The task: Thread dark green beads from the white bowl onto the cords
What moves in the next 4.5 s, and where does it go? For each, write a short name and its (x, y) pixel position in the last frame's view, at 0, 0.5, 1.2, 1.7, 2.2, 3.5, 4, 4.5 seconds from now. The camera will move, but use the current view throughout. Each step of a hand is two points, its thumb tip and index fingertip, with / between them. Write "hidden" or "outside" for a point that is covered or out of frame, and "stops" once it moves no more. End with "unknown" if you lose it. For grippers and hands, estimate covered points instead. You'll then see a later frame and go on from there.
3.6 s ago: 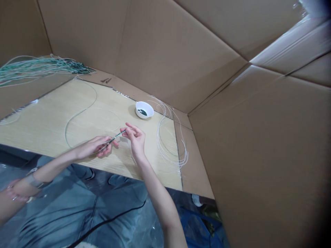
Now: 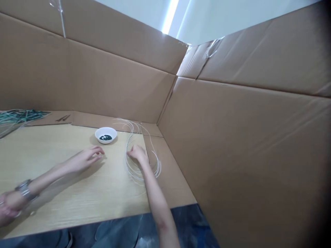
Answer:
thin green-white cord: hidden hidden hidden hidden hidden (116, 69) (46, 89) (33, 115)
left hand: (101, 155)/(103, 155) (128, 155)/(126, 156) (131, 161)/(128, 160) (131, 161)/(128, 160) (134, 154)/(133, 155) (71, 104)/(69, 89) (16, 102)/(13, 115) unknown
right hand: (128, 151)/(131, 150) (126, 152)/(129, 150) (160, 132)/(159, 132) (143, 138)/(143, 140) (131, 153)/(133, 154) (136, 51)/(126, 53) (88, 83)/(83, 85) (105, 117)/(112, 127)

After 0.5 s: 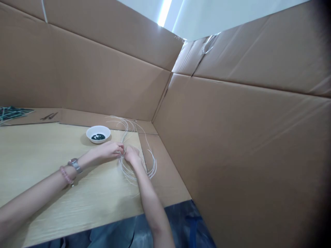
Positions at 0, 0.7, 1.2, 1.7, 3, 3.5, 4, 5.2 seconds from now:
thin green-white cord: hidden hidden hidden hidden (106, 59) (18, 82) (4, 114) outside
left hand: (122, 155)/(121, 155) (126, 160)/(123, 160) (126, 160)/(123, 159) (129, 153)/(127, 154) (53, 100)/(50, 82) outside unknown
right hand: (121, 151)/(123, 149) (155, 130)/(155, 130) (138, 137)/(138, 138) (125, 153)/(128, 154) (129, 39)/(118, 41) (73, 76)/(67, 77) (96, 115)/(103, 126) (88, 142)/(92, 152)

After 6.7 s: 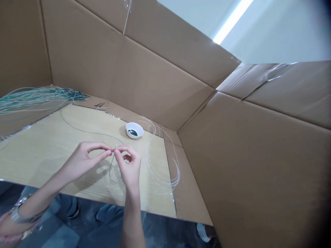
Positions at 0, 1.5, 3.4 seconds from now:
thin green-white cord: (103, 134) (128, 162) (152, 133)
left hand: (112, 152)/(112, 153) (131, 135)/(129, 139) unknown
right hand: (114, 150)/(112, 152) (131, 135)/(130, 141) (173, 107)/(170, 111)

